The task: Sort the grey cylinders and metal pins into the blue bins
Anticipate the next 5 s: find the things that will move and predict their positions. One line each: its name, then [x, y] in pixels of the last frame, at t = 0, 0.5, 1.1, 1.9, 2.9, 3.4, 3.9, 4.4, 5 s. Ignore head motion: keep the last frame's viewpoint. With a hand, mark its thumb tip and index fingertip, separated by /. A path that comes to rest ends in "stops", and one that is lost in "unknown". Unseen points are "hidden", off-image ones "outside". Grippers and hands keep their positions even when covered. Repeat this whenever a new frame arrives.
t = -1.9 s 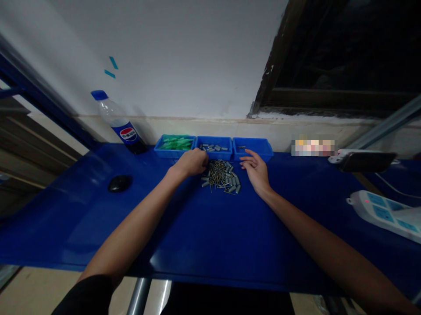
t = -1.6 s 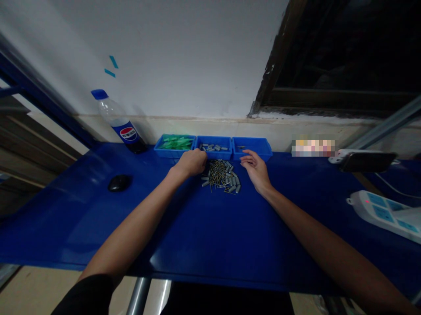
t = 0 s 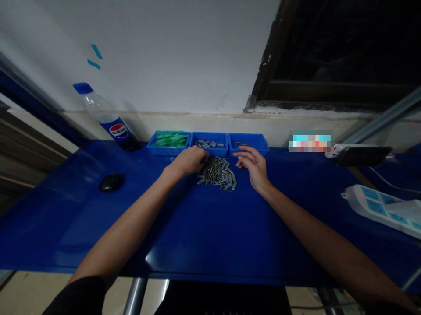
left hand: [201, 163]/[206, 163] [201, 162]/[208, 158] [202, 157]/[206, 156] [206, 159]/[209, 157] [200, 170]/[207, 165] [195, 159]/[203, 156] [211, 152]/[211, 155] [209, 154]/[213, 151] [192, 169]/[202, 169]
right hand: [239, 158]/[239, 149] [240, 158]/[238, 150] [240, 158]/[237, 151] [238, 159]/[236, 152] [237, 159]/[235, 152] [237, 159]/[234, 152] stops

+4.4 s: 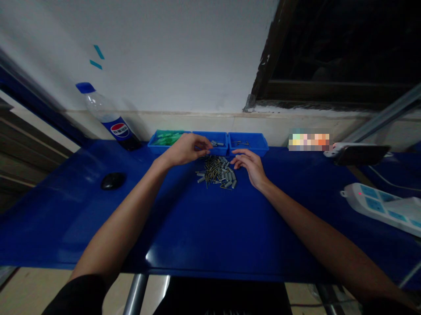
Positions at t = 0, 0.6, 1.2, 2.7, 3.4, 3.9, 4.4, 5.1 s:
left hand: [209, 153]/[213, 150] [192, 168]/[202, 168] [194, 165]/[202, 166] [214, 156]/[217, 155] [200, 183]/[203, 175] [205, 166]/[213, 166] [217, 154]/[217, 155] [214, 149]/[217, 148]
right hand: [236, 156]/[232, 153] [236, 156]/[232, 154] [235, 157]/[232, 154] [231, 161]/[228, 159] [232, 160]/[229, 158] [232, 160]/[229, 158] [232, 160]/[228, 159] [233, 175]/[233, 169]

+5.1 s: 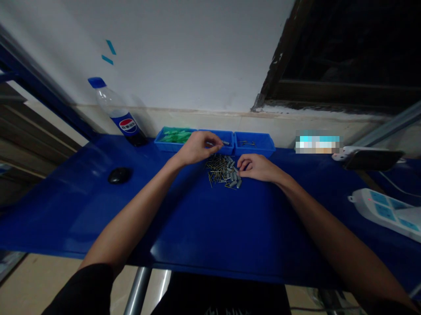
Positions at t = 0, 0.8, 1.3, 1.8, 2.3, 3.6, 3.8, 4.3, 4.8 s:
left hand: [221, 147]/[223, 147] [231, 158]/[233, 154] [231, 151]/[229, 149] [224, 149]/[226, 147] [226, 152]/[229, 151] [232, 150]/[229, 146] [221, 141]/[219, 136] [222, 141]/[224, 140] [224, 153]/[230, 150]
right hand: [238, 175]/[238, 169] [240, 155]/[242, 153] [236, 161]/[241, 154] [244, 184]/[243, 178] [242, 185]/[239, 180] [235, 157]/[239, 151] [237, 166]/[238, 162] [238, 170]/[235, 167] [241, 173]/[236, 166]

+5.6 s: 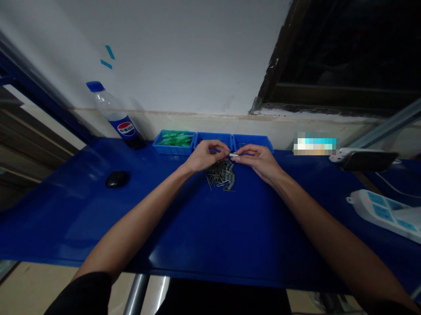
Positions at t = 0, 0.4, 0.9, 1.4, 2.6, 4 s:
grey cylinder: hidden hidden hidden [233, 166] [235, 155] hidden
left hand: [229, 155]/[230, 153] [228, 151]/[227, 150] [221, 145]/[221, 141] [223, 147]/[224, 146] [231, 158]/[233, 154] [224, 148]/[226, 148]
right hand: [234, 159]/[237, 155] [234, 159]/[234, 153] [235, 169]/[228, 166] [236, 170]/[230, 165] [237, 158]/[241, 155] [237, 165]/[234, 164]

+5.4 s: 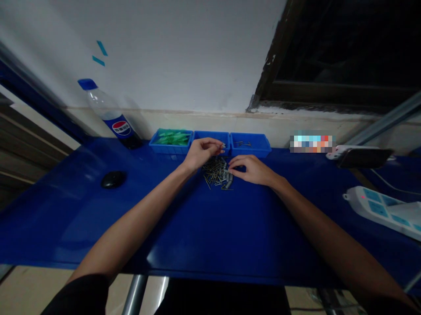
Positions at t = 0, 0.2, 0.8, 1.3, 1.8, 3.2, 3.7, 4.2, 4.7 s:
grey cylinder: hidden hidden [232, 176] [235, 175] [236, 168] hidden hidden hidden hidden
grey cylinder: hidden hidden hidden hidden hidden hidden [229, 165] [230, 160] [226, 152]
left hand: [220, 146]/[223, 146] [220, 147]/[223, 146] [221, 149]/[224, 148] [221, 149]/[225, 149] [221, 150]/[225, 149] [218, 158]/[226, 158] [221, 163]/[227, 164] [223, 161]/[229, 158] [224, 149]/[225, 148]
right hand: [230, 171]/[225, 173] [232, 176]/[225, 175] [239, 177]/[229, 173] [237, 179]/[233, 175] [235, 172]/[233, 168] [235, 168]/[219, 161] [232, 167]/[227, 166] [231, 162]/[229, 158] [230, 155]/[226, 152]

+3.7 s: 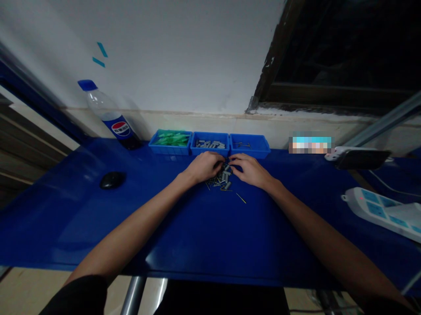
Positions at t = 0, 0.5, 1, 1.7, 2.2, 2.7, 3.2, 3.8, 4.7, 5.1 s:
grey cylinder: [228, 166] [229, 161] [225, 153] [221, 146] hidden hidden hidden hidden hidden hidden
grey cylinder: hidden hidden hidden hidden [226, 164] [228, 155] [219, 146] hidden hidden hidden
left hand: [221, 164]/[226, 164] [222, 162]/[228, 159] [223, 150]/[224, 149] [218, 149]/[223, 147] [219, 150]/[224, 149] [225, 153]/[228, 152] [221, 148]/[220, 144] [219, 147]/[221, 144] [219, 149]/[222, 147] [221, 150]/[225, 149]
right hand: [231, 168]/[226, 167] [230, 163]/[228, 159] [229, 156]/[225, 153] [231, 165]/[224, 164] [226, 166]/[223, 166] [231, 153]/[231, 153] [231, 154]/[232, 156] [233, 174]/[224, 172] [230, 172]/[226, 173] [230, 164]/[227, 164]

